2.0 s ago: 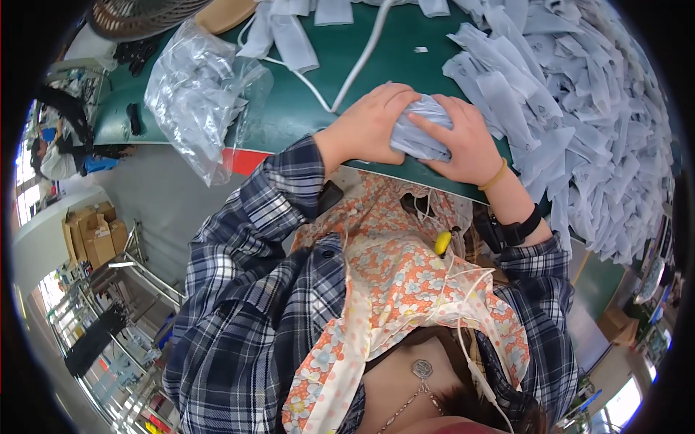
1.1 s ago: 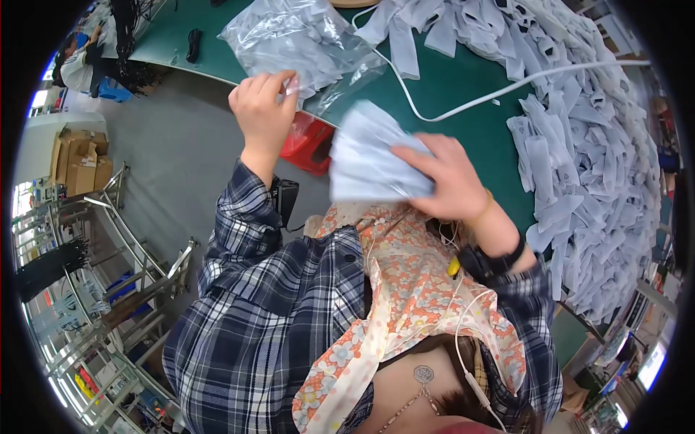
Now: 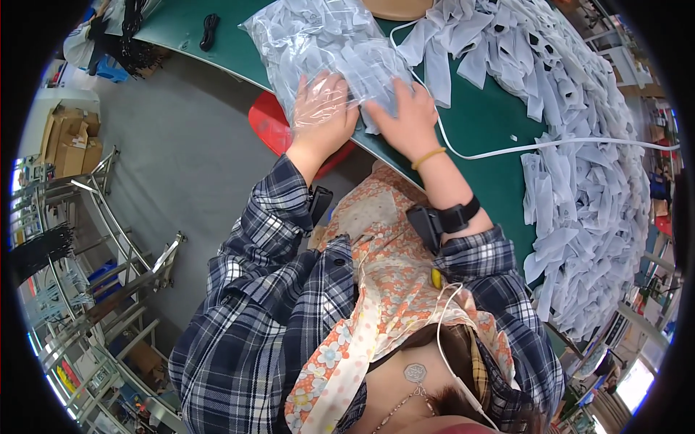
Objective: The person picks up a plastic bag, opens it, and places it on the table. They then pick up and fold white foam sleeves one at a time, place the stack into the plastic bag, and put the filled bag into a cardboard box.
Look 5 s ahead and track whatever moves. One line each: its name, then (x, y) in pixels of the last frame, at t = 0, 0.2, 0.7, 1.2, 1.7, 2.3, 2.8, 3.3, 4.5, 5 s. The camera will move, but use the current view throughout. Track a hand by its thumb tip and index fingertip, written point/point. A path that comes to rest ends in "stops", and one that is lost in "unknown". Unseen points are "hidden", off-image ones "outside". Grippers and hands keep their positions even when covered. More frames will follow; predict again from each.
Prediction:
clear plastic bag filled with sleeves: (323, 60) (324, 62) (325, 57) (334, 56) stops
stack of white foam sleeves: hidden hidden hidden hidden hidden (488, 176) (464, 163) (460, 169) (469, 171) (470, 172)
left hand: (353, 106)/(346, 82) (381, 115)/(370, 87) (396, 94)/(389, 62) (393, 155)/(402, 139) (386, 148)/(395, 131) (477, 181)/(495, 179) (452, 171)/(453, 154) (456, 182)/(447, 155) (460, 202)/(461, 160) (460, 202)/(463, 159)
right hand: (394, 99)/(406, 74) (406, 87)/(410, 79) (420, 121)/(417, 115) (476, 67)/(476, 62) (457, 115)/(460, 97) (501, 206)/(509, 193) (490, 229)/(487, 213) (477, 201)/(490, 190) (533, 169)/(530, 165) (481, 197)/(499, 182)

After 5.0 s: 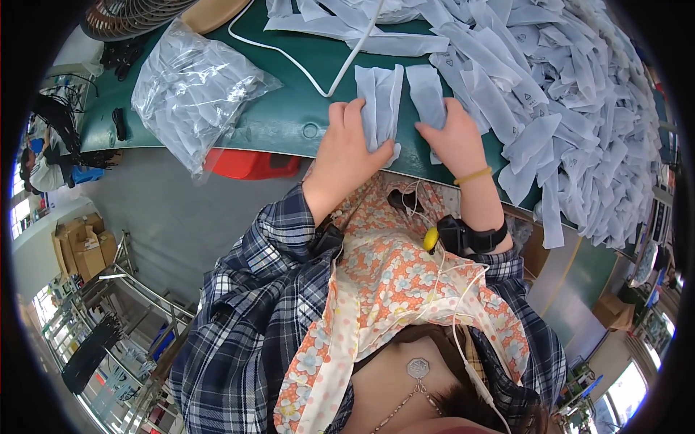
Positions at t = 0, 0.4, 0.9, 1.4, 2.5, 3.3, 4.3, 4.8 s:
stack of white foam sleeves: (379, 109) (375, 103) (368, 100) (368, 100) (377, 101) hidden (377, 109) (398, 121)
left hand: (387, 145)/(361, 99) (374, 145)/(391, 115) (387, 151)/(386, 117) (391, 149)/(387, 114) (391, 150)/(398, 112) unknown
right hand: (419, 127)/(439, 100) (392, 119)/(391, 102) (393, 40)/(402, 33) (392, 36)/(397, 23) (466, 135)/(472, 121) (428, 86)/(444, 81) (402, 143)/(394, 80) (410, 149)/(395, 100)

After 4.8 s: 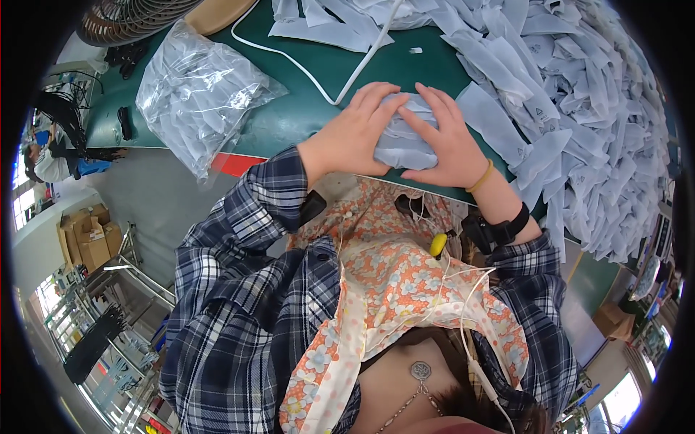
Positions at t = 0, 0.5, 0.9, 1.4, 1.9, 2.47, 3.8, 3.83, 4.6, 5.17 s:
clear plastic bag filled with sleeves: (200, 93) (200, 93) (206, 97) (201, 98) (209, 104) (206, 98) stops
stack of white foam sleeves: (406, 132) (400, 125) (292, 192) (228, 113) hidden hidden hidden hidden hidden hidden
stack of white foam sleeves: hidden hidden hidden hidden hidden (404, 119) (417, 126) (417, 127) (408, 117) (411, 113)
left hand: (388, 156)/(409, 99) (387, 163)/(390, 120) (212, 159)/(205, 156) (225, 163)/(220, 163) (249, 187)/(246, 184) (414, 166)/(420, 154) (404, 137)/(391, 111) (404, 138)/(392, 114) (415, 151)/(421, 132) (416, 152)/(432, 128)
right hand: (417, 160)/(404, 112) (430, 147)/(410, 115) (337, 187)/(289, 180) (232, 155)/(202, 131) (349, 135)/(338, 122) (462, 121)/(477, 102) (419, 133)/(434, 113) (419, 133)/(433, 112) (525, 126)/(535, 116) (428, 144)/(430, 128)

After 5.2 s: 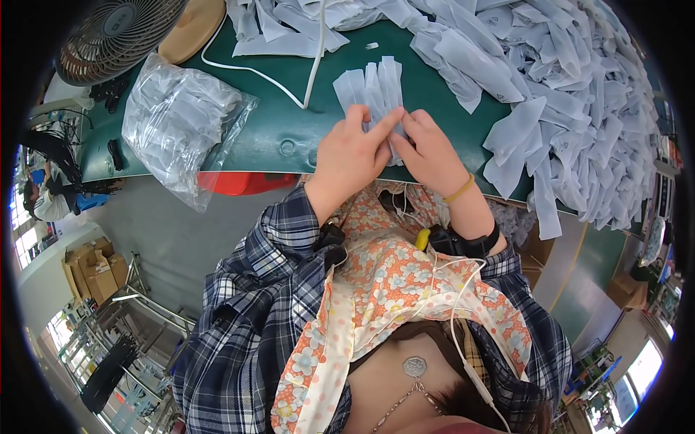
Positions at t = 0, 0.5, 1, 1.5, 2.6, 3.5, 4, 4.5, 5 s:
clear plastic bag filled with sleeves: (181, 124) (181, 124) (181, 124) (181, 124) (181, 124) (164, 125) (163, 115) (179, 110) (190, 114)
stack of white foam sleeves: (372, 106) (371, 106) (374, 108) (379, 114) (382, 125) (237, 163) (202, 100) hidden hidden
left hand: (383, 144)/(395, 117) (380, 146)/(396, 117) (378, 150)/(401, 122) (363, 142)/(364, 111) (363, 152)/(383, 96) (194, 152)/(186, 136) (200, 147)/(194, 127) (242, 121)/(215, 93) (221, 185)/(220, 184)
right hand: (394, 134)/(395, 118) (483, 93)/(490, 80) (440, 99)/(442, 77) (406, 126)/(423, 95) (394, 155)/(370, 117) (281, 168)/(241, 143) (200, 104)/(193, 77) (259, 79)/(258, 55) (264, 74)/(269, 65)

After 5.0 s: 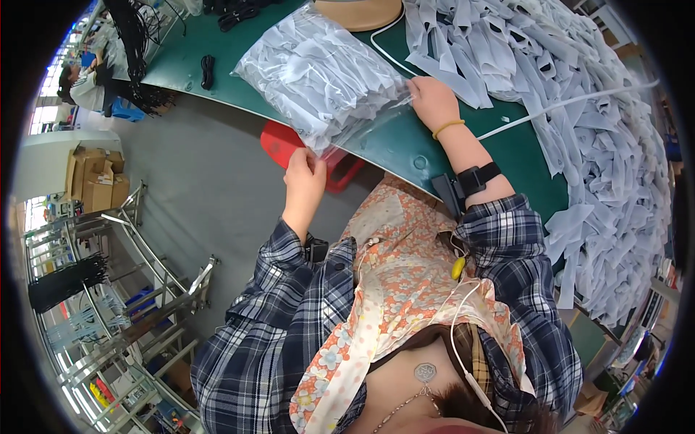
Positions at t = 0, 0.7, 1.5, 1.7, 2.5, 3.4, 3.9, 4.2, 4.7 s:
clear plastic bag filled with sleeves: (323, 78) (386, 145) (537, 341) (523, 328) (478, 286) (472, 281) (478, 293) stops
left hand: (316, 159)/(312, 158) (267, 182)/(251, 209) (569, 329)/(569, 315) (554, 314)/(553, 301) (511, 269)/(509, 260) (499, 277)/(500, 262) (504, 297)/(512, 283) (515, 316)/(518, 304) (440, 206)/(433, 198)
right hand: (407, 87)/(411, 82) (501, 169)/(513, 175) (532, 388)/(525, 395) (517, 370)/(510, 375) (469, 325)/(462, 328) (462, 318)/(454, 322) (473, 334)/(466, 342) (500, 346)/(497, 351) unknown

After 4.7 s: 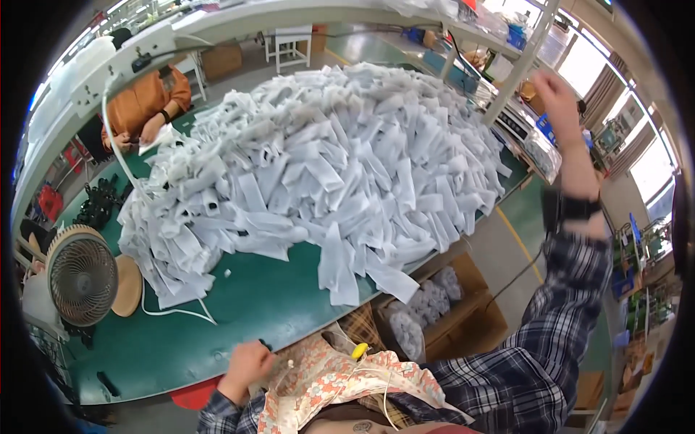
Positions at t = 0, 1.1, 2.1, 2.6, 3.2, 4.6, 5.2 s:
empty clear plastic bag: hidden (448, 56) (290, 322) (280, 321) (272, 340) (269, 344) (282, 330)
left hand: (274, 354)/(266, 355) (283, 355)/(275, 356) (253, 350)/(261, 346) (241, 360)/(250, 352) (235, 365)/(235, 359) (298, 339)/(297, 337) (274, 338)/(269, 339)
right hand: (536, 78)/(535, 78) (441, 93)/(448, 93) (304, 344)/(302, 347) (297, 352)/(290, 353) (314, 342)/(309, 339) (328, 329)/(335, 339) (350, 304)/(353, 300)

